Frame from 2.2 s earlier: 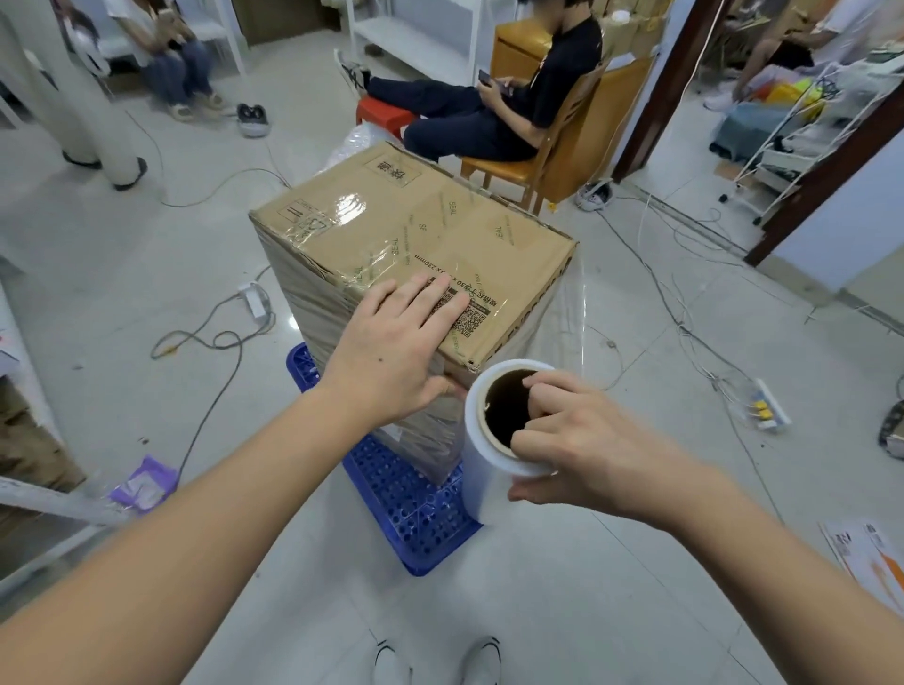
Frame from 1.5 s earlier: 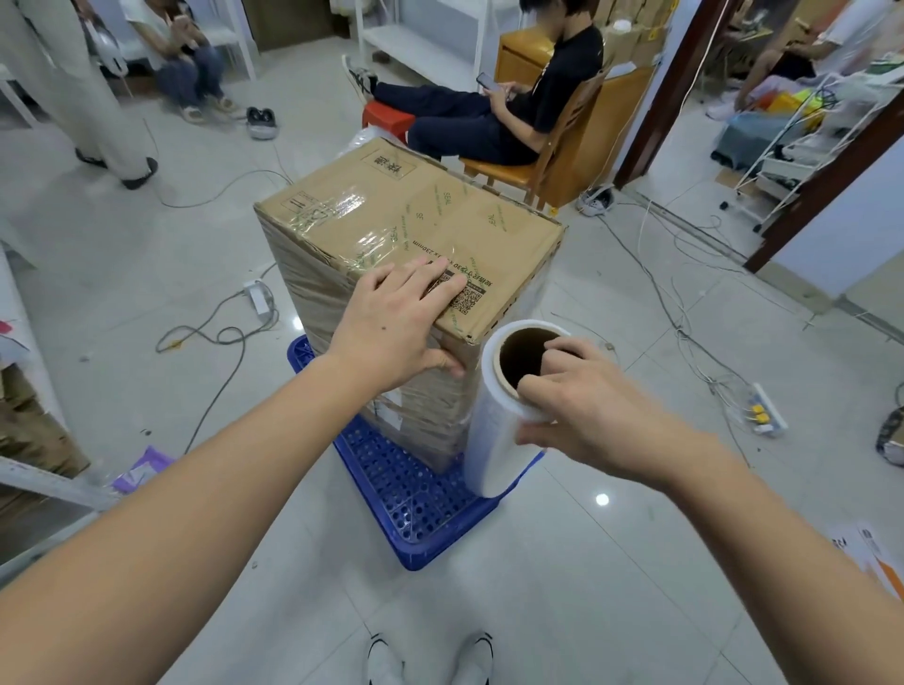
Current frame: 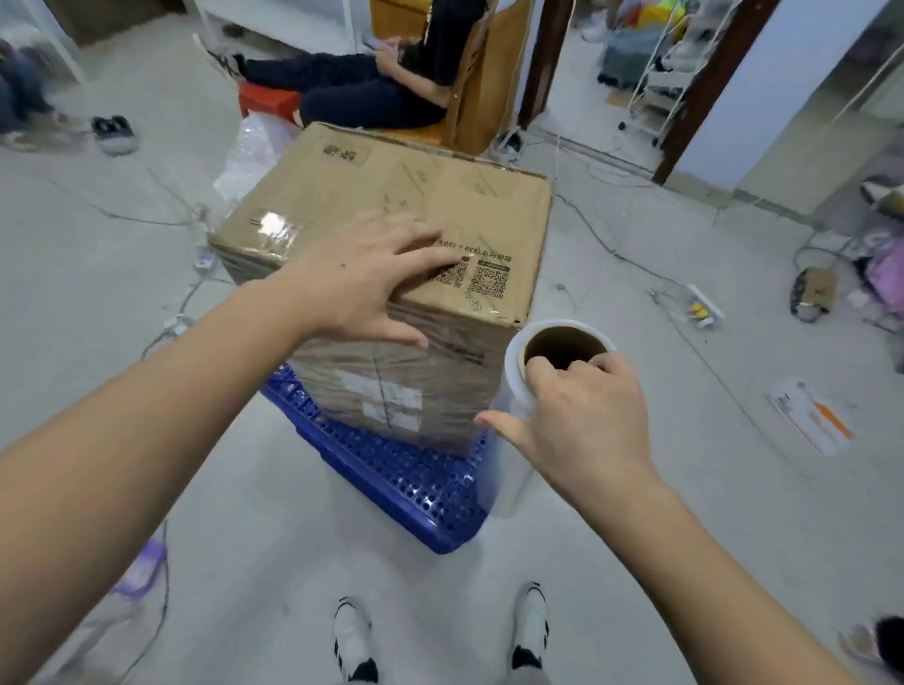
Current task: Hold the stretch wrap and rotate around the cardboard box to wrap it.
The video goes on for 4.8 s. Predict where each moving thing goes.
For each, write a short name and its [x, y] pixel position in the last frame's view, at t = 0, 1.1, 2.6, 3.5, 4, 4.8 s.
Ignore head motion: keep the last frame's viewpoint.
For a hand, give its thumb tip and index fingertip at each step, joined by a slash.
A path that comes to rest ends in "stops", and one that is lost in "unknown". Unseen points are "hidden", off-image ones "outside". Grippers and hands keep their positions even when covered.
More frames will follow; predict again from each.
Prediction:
roll of clear stretch wrap: [534, 412] [478, 452] [370, 418] [350, 437] [329, 436] [281, 475]
left hand: [433, 338]/[461, 242] [396, 344]/[439, 259] [283, 353]/[357, 259] [317, 375]/[386, 272] stops
right hand: [480, 409]/[552, 406] [476, 461]/[510, 442] [357, 383]/[404, 404] [355, 470]/[365, 449] [303, 452]/[329, 459] [285, 506]/[295, 503]

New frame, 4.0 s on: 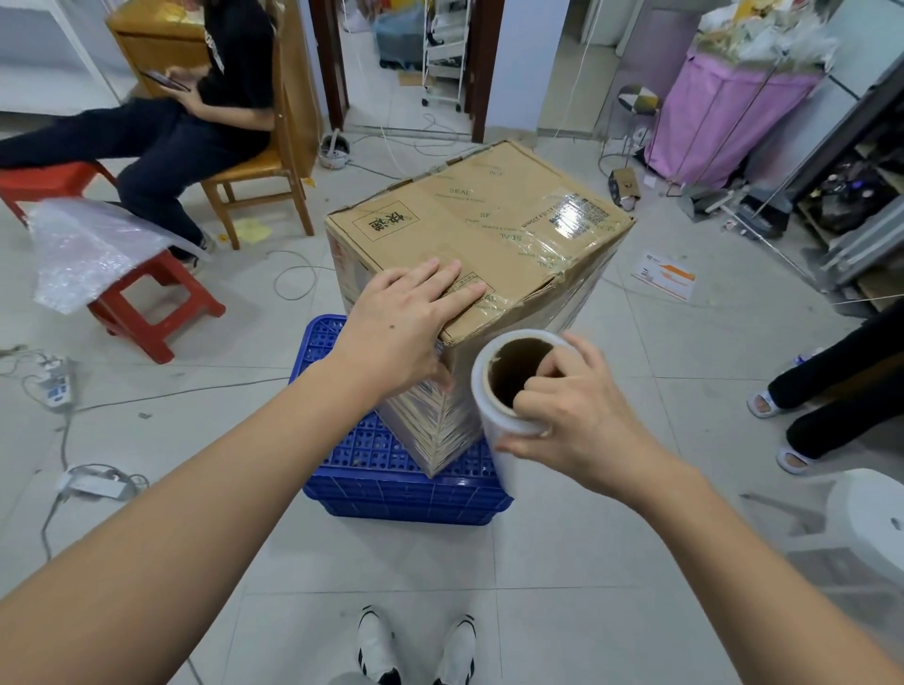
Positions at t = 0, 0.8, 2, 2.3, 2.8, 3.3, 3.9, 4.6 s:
roll of clear stretch wrap: [518, 412] [488, 470] [406, 438] [387, 421] [384, 414] [387, 416] [380, 421] [360, 424]
left hand: [464, 383]/[485, 269] [455, 384]/[480, 272] [430, 338]/[482, 279] [429, 342]/[476, 286] [417, 333]/[438, 296] [378, 332]/[416, 332] [356, 416]/[392, 382] [414, 315]/[450, 310]
right hand: [501, 439]/[535, 427] [508, 489]/[523, 477] [429, 473]/[430, 454] [413, 457]/[412, 435] [407, 450]/[408, 430] [407, 449]/[409, 426] [389, 444]/[416, 434] [339, 457]/[364, 443]

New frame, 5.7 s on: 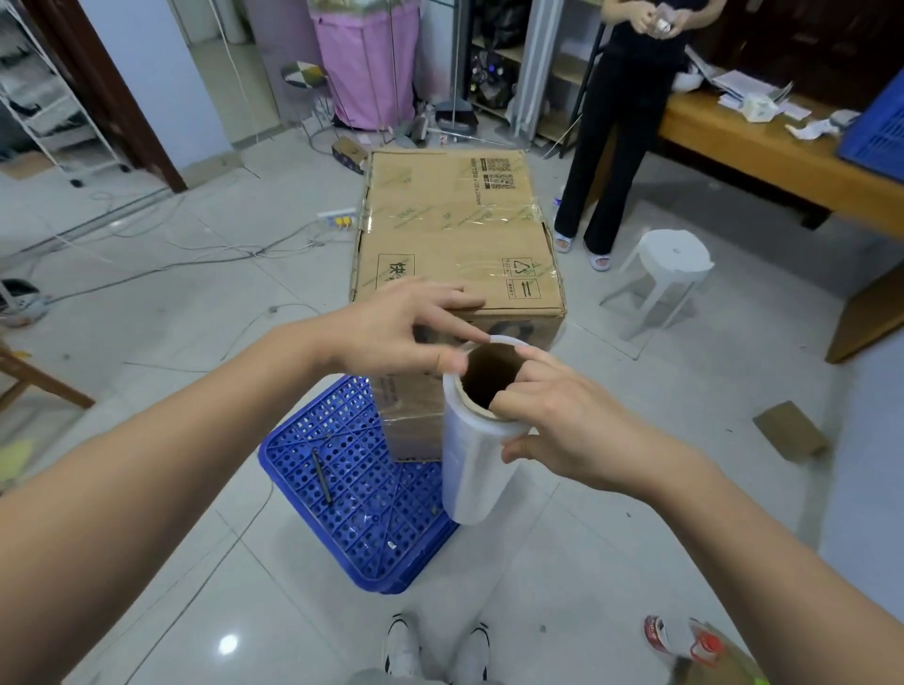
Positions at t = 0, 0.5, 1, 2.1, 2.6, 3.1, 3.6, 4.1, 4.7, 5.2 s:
roll of clear stretch wrap: [483, 428] [489, 422] [447, 405] [374, 429] [344, 414] [339, 417] [329, 422] [342, 439] [330, 433] [296, 380]
left hand: [471, 362]/[493, 334] [460, 393]/[497, 336] [412, 345]/[476, 318] [409, 340]/[444, 311] [389, 346]/[456, 302] [403, 343]/[460, 305] [409, 328]/[460, 292] [424, 368]/[475, 306] [423, 351]/[485, 286] [421, 351]/[482, 289]
right hand: [500, 449]/[511, 425] [425, 426]/[492, 413] [387, 369]/[452, 353] [340, 379]/[392, 392] [327, 408]/[358, 415] [292, 406]/[353, 405] [317, 445]/[348, 438] [312, 446]/[354, 447] [300, 460]/[331, 463] [271, 402]/[290, 405]

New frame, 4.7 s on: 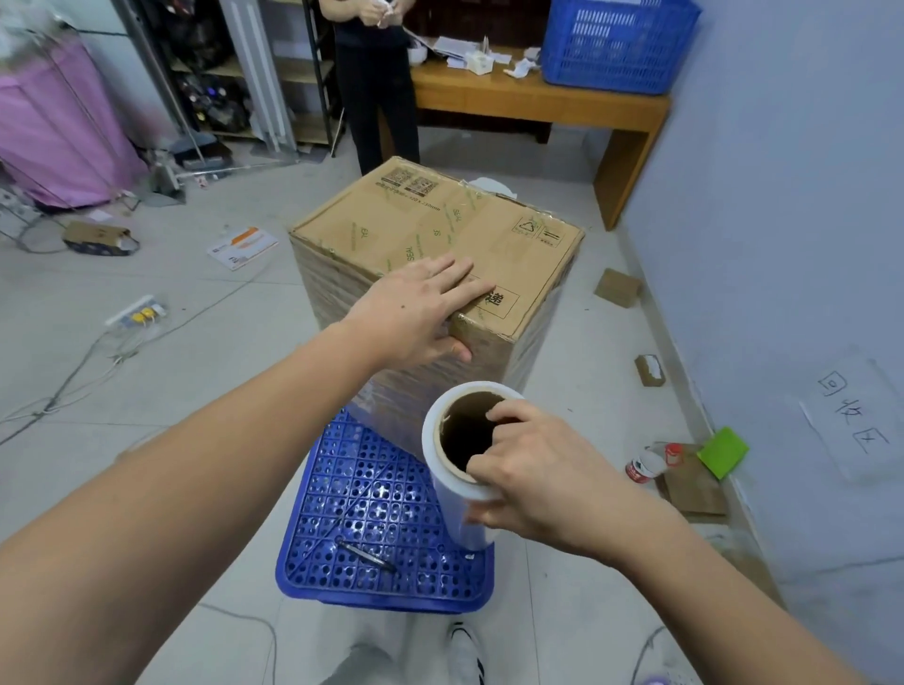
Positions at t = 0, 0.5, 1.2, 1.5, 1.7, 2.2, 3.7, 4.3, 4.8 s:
roll of clear stretch wrap: [473, 466] [399, 449] [404, 441] [379, 424] [347, 402] [331, 386] [283, 401] [253, 393] [234, 357]
left hand: [475, 355]/[488, 273] [474, 356]/[491, 276] [381, 314]/[422, 252] [391, 289]/[422, 236] [392, 286]/[421, 238] [390, 278]/[423, 233] [402, 292]/[428, 242] [392, 294]/[426, 250] [305, 279]/[362, 240]
right hand: [466, 508]/[497, 487] [391, 484]/[416, 472] [372, 424]/[416, 441] [351, 425]/[389, 440] [326, 406]/[360, 417] [355, 421]/[331, 398] [260, 397]/[279, 401] [252, 385]/[264, 374] [241, 315]/[255, 346]

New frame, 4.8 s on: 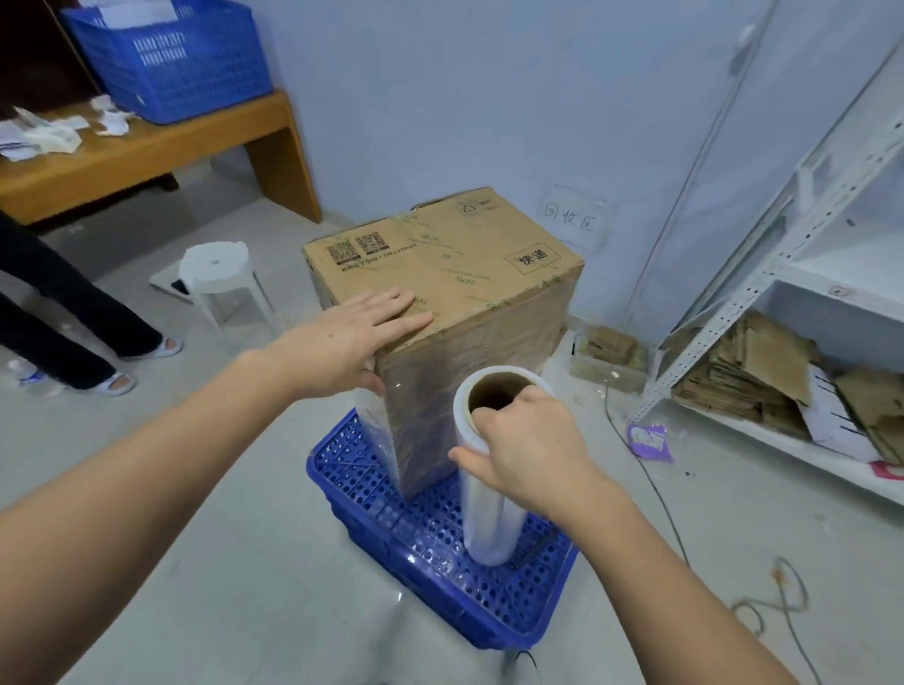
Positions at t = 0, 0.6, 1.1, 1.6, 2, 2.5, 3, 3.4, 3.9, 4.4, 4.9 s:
roll of clear stretch wrap: [497, 465] [441, 500] [453, 497] [438, 513] [456, 518] [454, 514] [390, 496] [326, 505] [309, 474] [319, 489] [307, 472]
left hand: [390, 390]/[431, 305] [440, 388]/[458, 323] [427, 401]/[466, 327] [471, 390]/[485, 307] [483, 410]/[483, 326] [422, 419]/[469, 340] [385, 381]/[434, 309] [402, 386]/[442, 313] [401, 390]/[441, 316] [400, 394]/[438, 317] [326, 381]/[402, 327]
right hand: [446, 443]/[497, 440] [443, 514]/[475, 500] [415, 477]/[468, 479] [413, 518]/[460, 506] [439, 538]/[471, 523] [401, 477]/[465, 491] [368, 473]/[397, 497] [320, 494]/[349, 505] [303, 468]/[331, 475] [300, 449]/[327, 485] [312, 433]/[315, 469]

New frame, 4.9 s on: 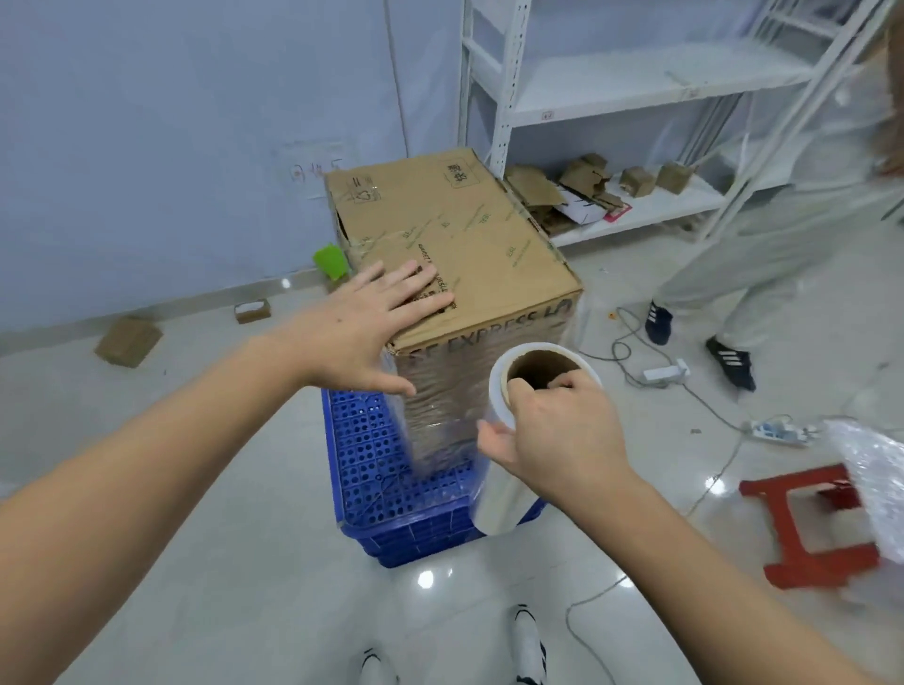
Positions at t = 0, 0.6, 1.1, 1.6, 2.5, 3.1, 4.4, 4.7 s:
roll of clear stretch wrap: [523, 436] [455, 460] [429, 461] [435, 455] [361, 467] [359, 465] [244, 388] [232, 395]
left hand: [421, 388]/[451, 286] [412, 388]/[451, 287] [416, 385]/[454, 286] [417, 390]/[458, 287] [421, 386]/[477, 285] [424, 385]/[478, 284] [386, 346]/[464, 291] [386, 348]/[462, 293]
right hand: [483, 417]/[532, 425] [443, 480]/[481, 474] [432, 492]/[443, 473] [385, 438]/[429, 448] [333, 494]/[370, 490] [347, 499]/[355, 473] [216, 397]/[228, 414] [219, 407]/[215, 405]

